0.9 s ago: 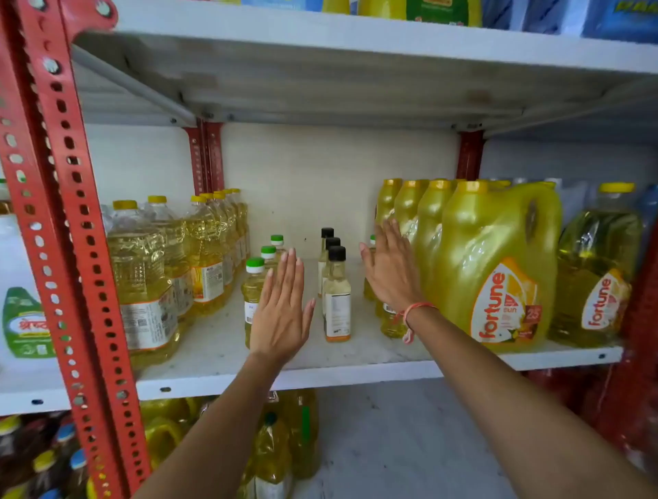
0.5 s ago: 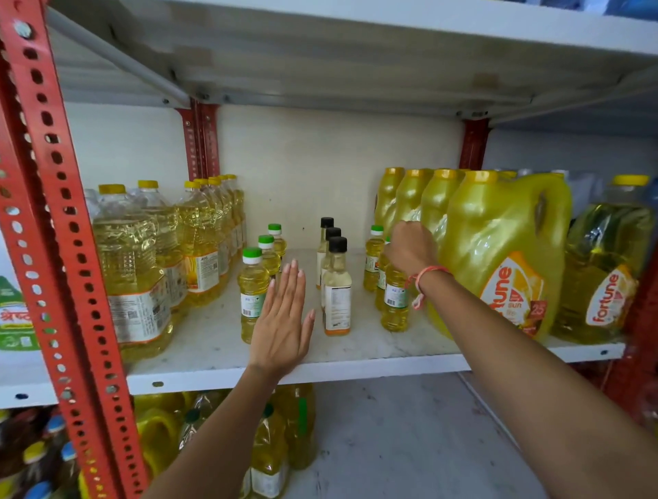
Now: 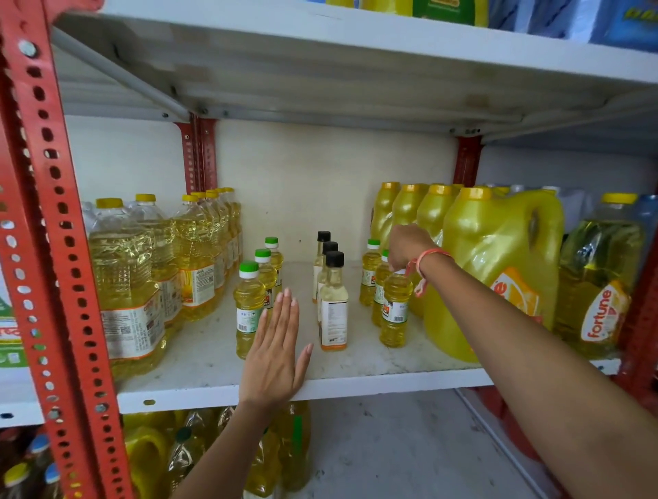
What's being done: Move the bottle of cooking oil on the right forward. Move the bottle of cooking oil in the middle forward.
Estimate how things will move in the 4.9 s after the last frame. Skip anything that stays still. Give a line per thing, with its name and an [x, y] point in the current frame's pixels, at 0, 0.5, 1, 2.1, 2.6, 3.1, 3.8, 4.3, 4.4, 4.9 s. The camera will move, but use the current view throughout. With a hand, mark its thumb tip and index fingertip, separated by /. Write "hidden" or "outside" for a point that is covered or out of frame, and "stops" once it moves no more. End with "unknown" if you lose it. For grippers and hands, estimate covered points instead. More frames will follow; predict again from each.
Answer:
small green-capped oil bottle: [395, 308] [395, 306] [400, 310] [416, 327] stops
black-capped square oil bottle: [333, 306] [333, 306] [333, 306] [333, 306] [333, 306] [333, 307] [332, 306] [335, 311] [337, 316] [344, 326]
left hand: [310, 336]/[292, 299] [310, 337]/[292, 300] [311, 337]/[292, 300] [311, 339]/[294, 304] [287, 339]/[271, 302] [283, 348]/[267, 306] stops
right hand: [395, 258]/[395, 252] [387, 272]/[400, 261] [401, 281]/[406, 266] [413, 294]/[424, 277] [330, 253]/[357, 252] [317, 267]/[331, 247] [327, 269]/[334, 255] [331, 279]/[340, 264] [330, 282]/[341, 268] [333, 287]/[346, 274]

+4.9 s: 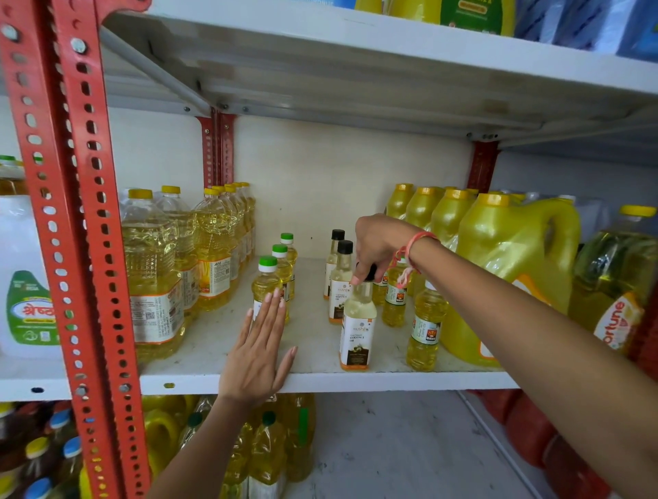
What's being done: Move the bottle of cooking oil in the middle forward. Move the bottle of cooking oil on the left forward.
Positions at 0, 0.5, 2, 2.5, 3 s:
small green-capped oil bottle: [263, 290] [263, 290] [261, 304] [257, 326] [256, 324]
left hand: [295, 341]/[280, 300] [279, 337]/[264, 298] [226, 332]/[216, 294] stops
right hand: [349, 285]/[362, 273] [330, 269]/[356, 261] [268, 273]/[275, 259] [265, 286]/[271, 270] [262, 286]/[268, 271]

